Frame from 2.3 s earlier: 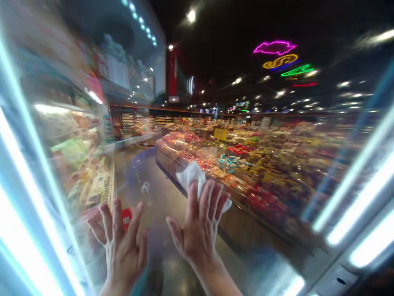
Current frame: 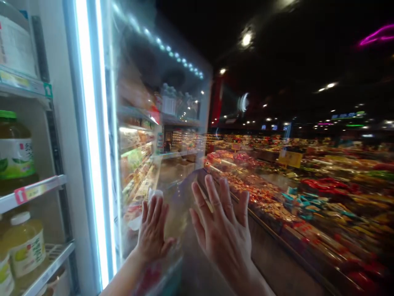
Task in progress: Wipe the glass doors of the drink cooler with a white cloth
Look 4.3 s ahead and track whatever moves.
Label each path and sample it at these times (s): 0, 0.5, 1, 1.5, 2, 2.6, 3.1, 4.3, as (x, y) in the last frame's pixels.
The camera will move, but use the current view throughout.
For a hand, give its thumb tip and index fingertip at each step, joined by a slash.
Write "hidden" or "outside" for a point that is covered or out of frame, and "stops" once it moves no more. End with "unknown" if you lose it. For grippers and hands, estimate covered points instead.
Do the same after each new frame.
white cloth: (152, 206) (113, 126) (109, 120) (130, 165) (126, 218) (114, 183) (163, 213) (250, 251)
left hand: (172, 214)/(161, 184) (138, 165)/(124, 135) (136, 153)/(121, 123) (156, 200)/(141, 162) (150, 234)/(136, 204) (134, 223)/(119, 194) (184, 248)/(172, 205) outside/(299, 254)
right hand: (196, 206)/(195, 181) (182, 185)/(175, 163) (177, 161)/(175, 133) (182, 181)/(185, 157) (182, 213)/(192, 193) (184, 219)/(190, 202) (212, 236)/(225, 217) (301, 270)/(313, 243)

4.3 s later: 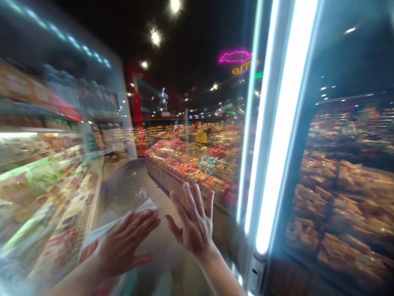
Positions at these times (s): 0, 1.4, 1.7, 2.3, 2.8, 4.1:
white cloth: (132, 218) (46, 217) outside outside outside (141, 54)
left hand: (155, 240)/(157, 203) (71, 244)/(57, 209) (28, 248)/outside (49, 256)/(0, 245) (58, 239)/(17, 212) (161, 132)/(165, 79)
right hand: (171, 211)/(170, 192) (109, 207)/(102, 185) (100, 213)/(96, 191) (95, 216)/(76, 198) (128, 215)/(111, 199) (189, 171)/(206, 144)

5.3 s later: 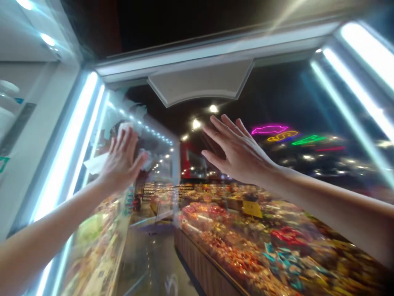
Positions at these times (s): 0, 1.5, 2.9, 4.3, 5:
white cloth: (120, 143) (259, 174) outside outside outside
left hand: (144, 157)/(136, 128) (302, 224)/(294, 165) outside outside outside
right hand: (203, 150)/(202, 125) (313, 171)/(310, 135) outside outside outside

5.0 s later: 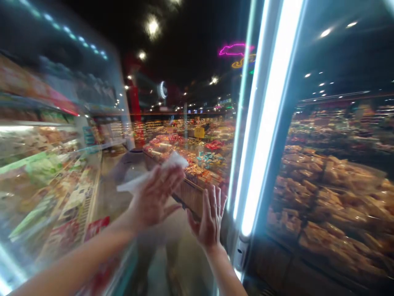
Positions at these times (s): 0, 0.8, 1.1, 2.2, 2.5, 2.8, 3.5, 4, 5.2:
white cloth: (163, 169) (88, 201) (34, 189) (69, 190) (132, 240) (181, 251) (134, 198) (12, 210) (65, 160)
left hand: (177, 210)/(181, 181) (113, 229)/(106, 206) (78, 216)/(52, 199) (100, 221)/(84, 200) (156, 253)/(164, 237) (197, 257)/(213, 241) (144, 228)/(145, 199) (60, 213)/(29, 190) (100, 186)/(87, 145)
right hand: (191, 207)/(207, 191) (149, 212)/(166, 195) (118, 218)/(132, 200) (131, 228)/(141, 211) (179, 236)/(189, 221) (221, 237)/(229, 221) (175, 220)/(191, 202) (93, 194)/(86, 166) (134, 140)/(120, 105)

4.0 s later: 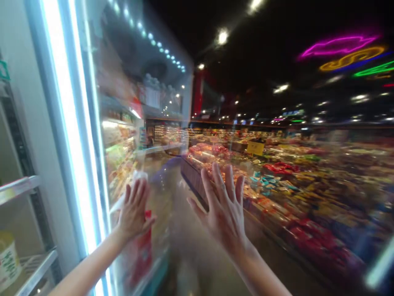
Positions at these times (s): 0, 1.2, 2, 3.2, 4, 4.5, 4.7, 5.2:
white cloth: (135, 186) (179, 155) outside outside (113, 82) (190, 149) (242, 130) (335, 88)
left hand: (158, 199)/(149, 173) (202, 187)/(212, 146) outside (193, 19)/outside (156, 123)/(147, 75) (210, 199)/(222, 144) (253, 187)/(269, 135) (205, 146)/(208, 98)
right hand: (191, 192)/(205, 165) (253, 147)/(265, 107) (317, 188)/(337, 153) (257, 101)/(275, 44) (185, 128)/(173, 89) (240, 141)/(238, 103) (271, 149)/(309, 95) (282, 146)/(324, 87)

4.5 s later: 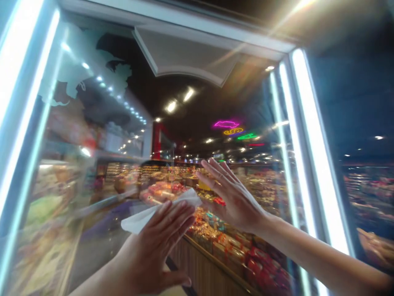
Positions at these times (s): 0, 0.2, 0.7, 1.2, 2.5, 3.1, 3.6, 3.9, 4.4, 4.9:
white cloth: (164, 210) (205, 190) (243, 163) (237, 159) (133, 84) (177, 169) (289, 149) (273, 179) (239, 205) outside
left hand: (190, 274)/(194, 205) (225, 247)/(224, 196) (181, 210)/(181, 170) (162, 197)/(171, 168) (91, 176)/(80, 144) (156, 179)/(154, 146) (202, 201)/(207, 167) (206, 219)/(216, 186) (178, 283)/(181, 243) outside/(137, 261)
right hand: (204, 197)/(200, 170) (227, 207)/(243, 181) (230, 198)/(239, 162) (221, 207)/(237, 163) (116, 121)/(125, 92) (186, 185)/(180, 143) (249, 184)/(265, 153) (257, 217)/(269, 179) (215, 260)/(233, 222) outside/(183, 262)

